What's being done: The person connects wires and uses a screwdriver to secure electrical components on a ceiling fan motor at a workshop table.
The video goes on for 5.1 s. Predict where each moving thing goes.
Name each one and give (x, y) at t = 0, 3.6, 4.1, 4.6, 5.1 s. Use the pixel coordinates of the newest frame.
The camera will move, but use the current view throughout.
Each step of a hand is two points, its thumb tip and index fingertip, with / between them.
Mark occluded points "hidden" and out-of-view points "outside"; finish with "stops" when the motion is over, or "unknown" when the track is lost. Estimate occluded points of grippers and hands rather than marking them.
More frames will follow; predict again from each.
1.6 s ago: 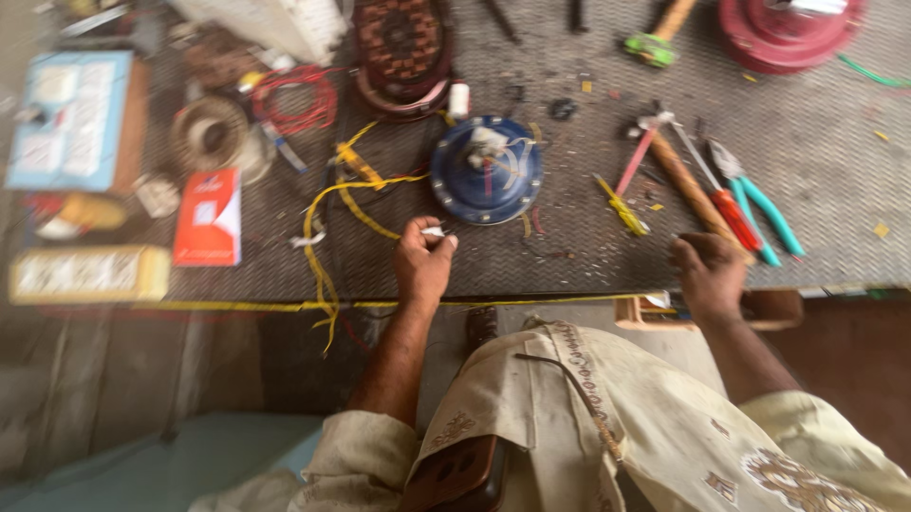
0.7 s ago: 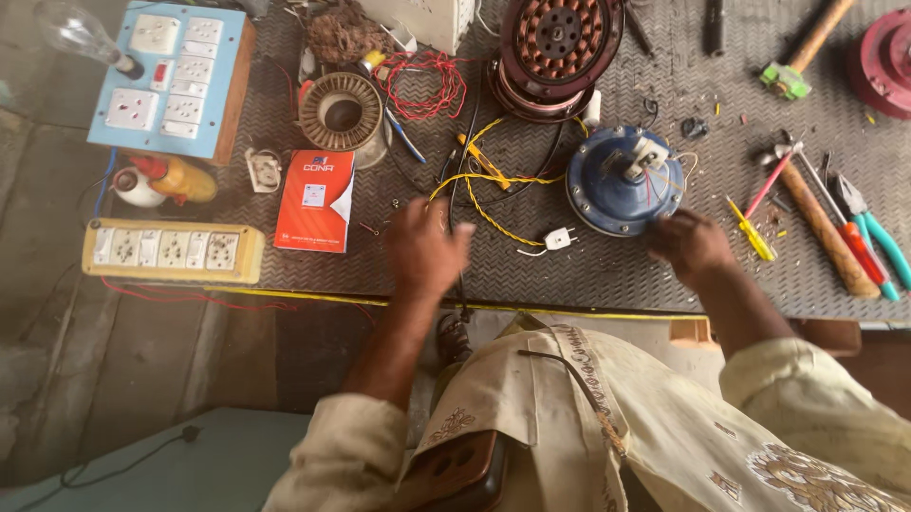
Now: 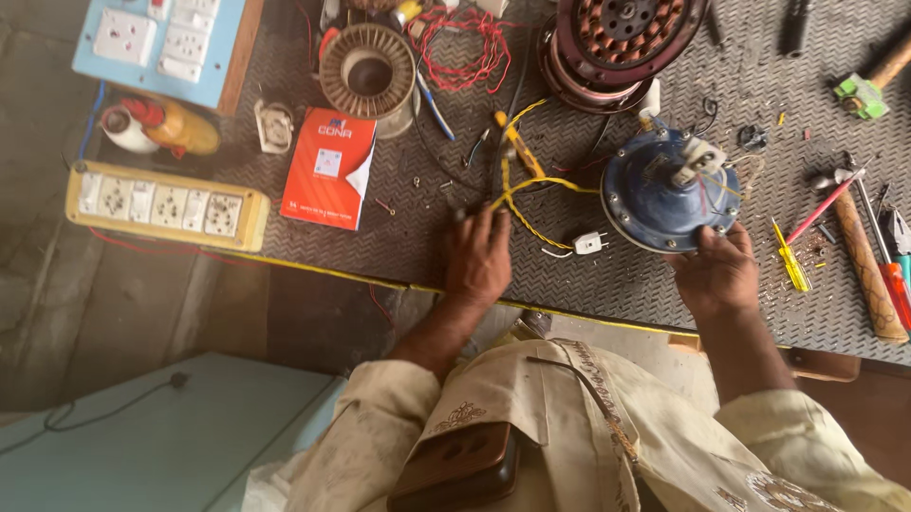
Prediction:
blue ceiling fan motor: (670, 191) (450, 180) stops
yellow twisted wire with white plug: (515, 192) (657, 237) (505, 192) (456, 303) (466, 330)
left hand: (501, 237)/(498, 209) (305, 319)/(322, 289) unknown
right hand: (705, 235)/(718, 211) outside outside outside (593, 305)/(570, 281)

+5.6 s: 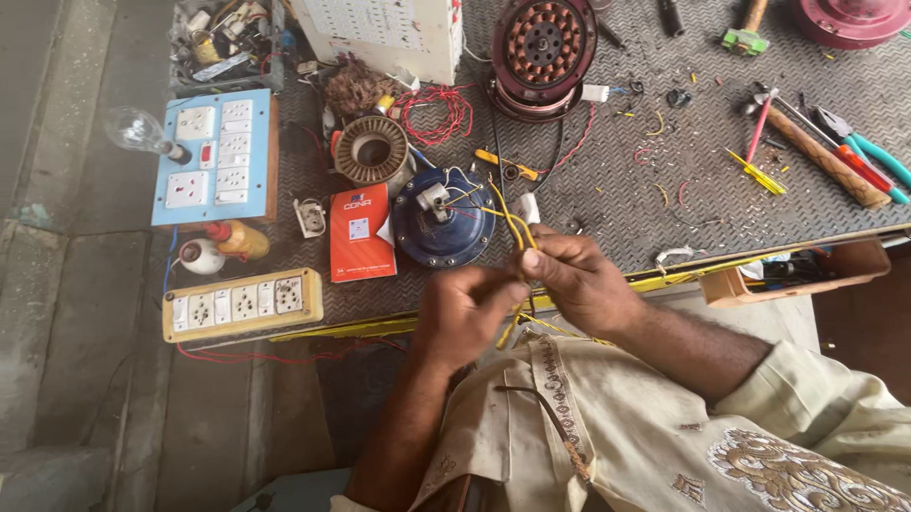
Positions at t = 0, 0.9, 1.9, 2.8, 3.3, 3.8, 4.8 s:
yellow twisted wire with white plug: (515, 306) (506, 305) (480, 317) (479, 323) (408, 329) (435, 321) (402, 348)
left hand: (516, 281)/(511, 283) (423, 257)/(455, 240) (446, 322)/(426, 301) (306, 315)/(275, 292) (38, 332)/(26, 328) (199, 170)/(189, 163) (255, 194)/(241, 191)
right hand: (526, 259)/(512, 277) (536, 285)/(540, 318) (558, 284)/(546, 293) (692, 213)/(690, 231) unknown

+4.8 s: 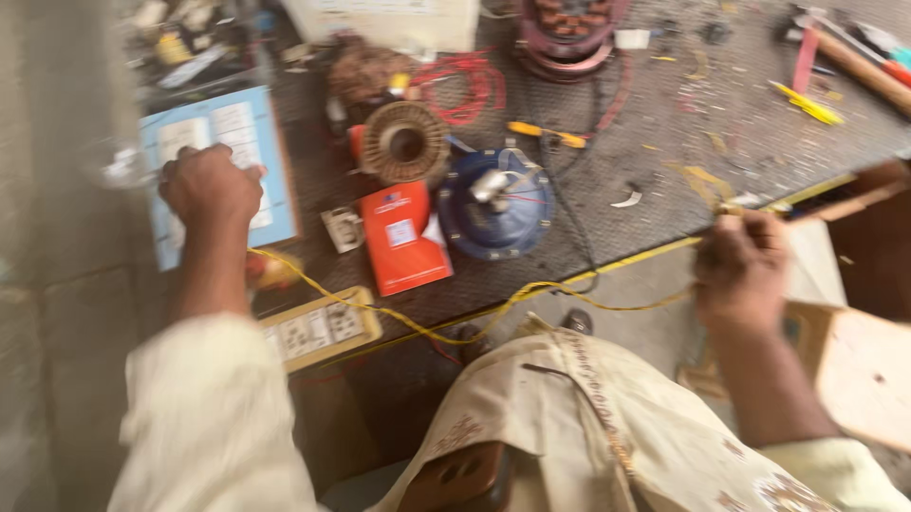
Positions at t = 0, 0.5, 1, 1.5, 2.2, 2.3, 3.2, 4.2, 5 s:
yellow twisted wire with white plug: (477, 330) (434, 305) (447, 316) (430, 315) (424, 307) (423, 308) (476, 330) (590, 321) (558, 79)
left hand: (263, 174)/(243, 172) (645, 235)/(650, 234) (600, 237)/(606, 246) (590, 236)/(593, 243) (584, 241)/(589, 250) (584, 241)/(588, 251) (716, 225)/(715, 213) (280, 174)/(249, 165) (399, 68)/(320, 4)
right hand: (730, 221)/(736, 219) (659, 229)/(666, 229) (710, 196)/(709, 203) (653, 196)/(650, 200) (627, 194)/(628, 202) (626, 193)/(626, 200) (734, 216)/(729, 214) outside (818, 71)/(818, 56)

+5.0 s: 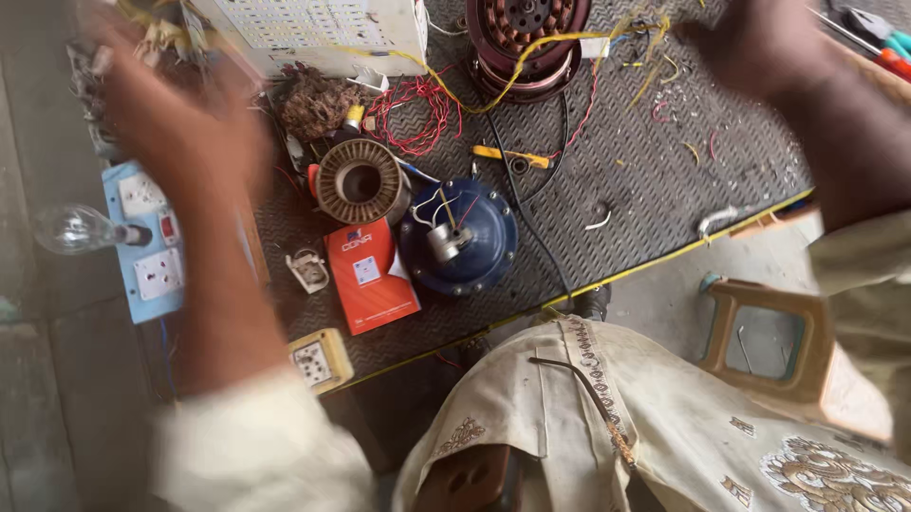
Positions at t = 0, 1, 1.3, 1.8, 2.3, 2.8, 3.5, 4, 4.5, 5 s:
blue ceiling fan motor: (458, 238) (492, 186) (686, 155) (715, 177) (722, 178) (725, 177) (716, 179) (725, 175) stops
left hand: (263, 126)/(168, 82) (473, 196)/(437, 154) (654, 148)/(641, 106) (703, 147)/(690, 138) (700, 152)/(671, 134) (724, 131)/(727, 126) stops
right hand: (725, 80)/(725, 64) (685, 177)/(683, 153) (708, 193)/(746, 111) (744, 202)/(747, 146) (761, 137)/(756, 109) (752, 126)/(756, 116) (743, 110)/(745, 123) (757, 120)/(762, 104) (746, 123)/(752, 110) (753, 125)/(745, 120)

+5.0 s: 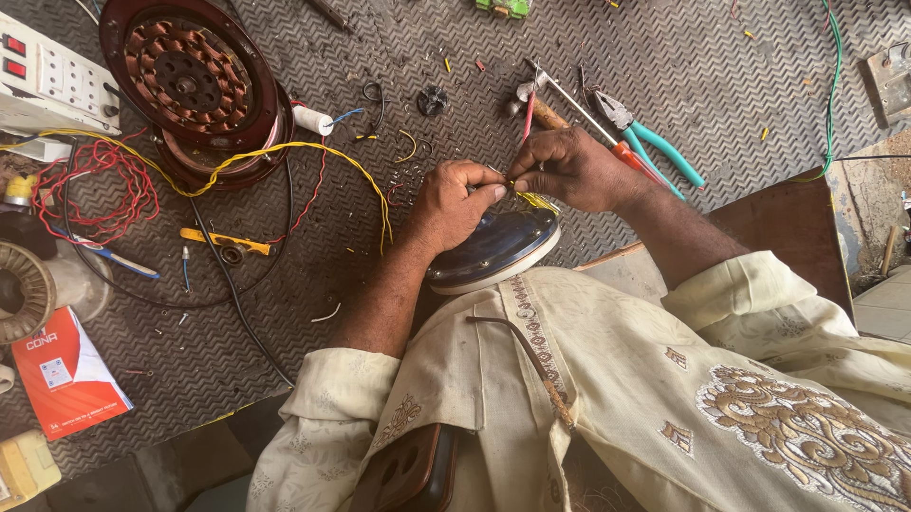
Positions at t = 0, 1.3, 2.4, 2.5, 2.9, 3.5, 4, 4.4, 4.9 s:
small yellow screwdriver: (537, 201) (519, 185) (534, 187) (535, 187) (529, 188) (525, 183) (507, 190) stops
left hand: (501, 191)/(500, 184) (488, 215)/(464, 173) stops
right hand: (516, 187)/(511, 181) (545, 205)/(545, 191) (538, 195)/(539, 180) (538, 196)/(539, 181) (536, 198)/(533, 181) (531, 187)/(538, 173) (519, 201)/(517, 192) (511, 205)/(515, 184) (510, 202)/(505, 188)

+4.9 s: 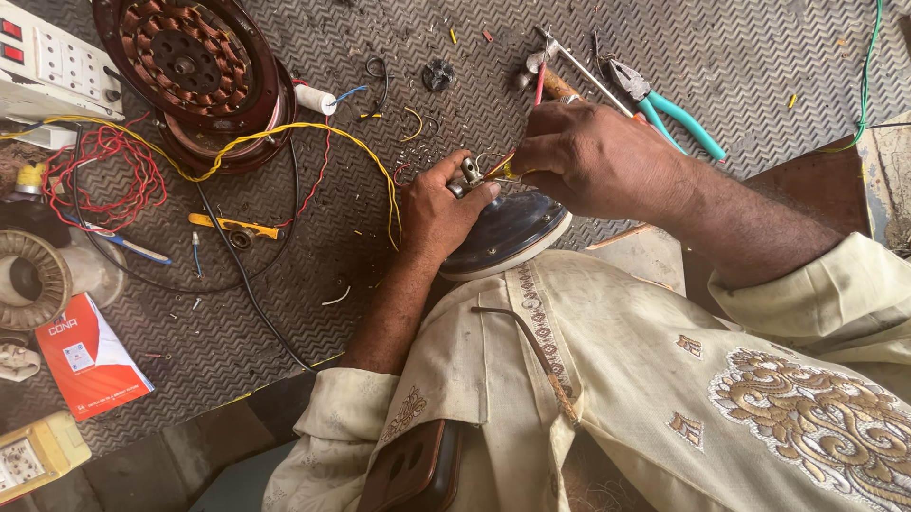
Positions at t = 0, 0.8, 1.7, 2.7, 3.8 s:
small yellow screwdriver: (510, 168) (593, 63) (494, 151) (483, 146) (476, 152)
left hand: (495, 191)/(469, 157) (480, 202)/(477, 152) stops
right hand: (514, 180)/(509, 166) (607, 91)/(588, 74) (490, 186)/(476, 188) (484, 176)/(483, 169) (481, 177)/(484, 168)

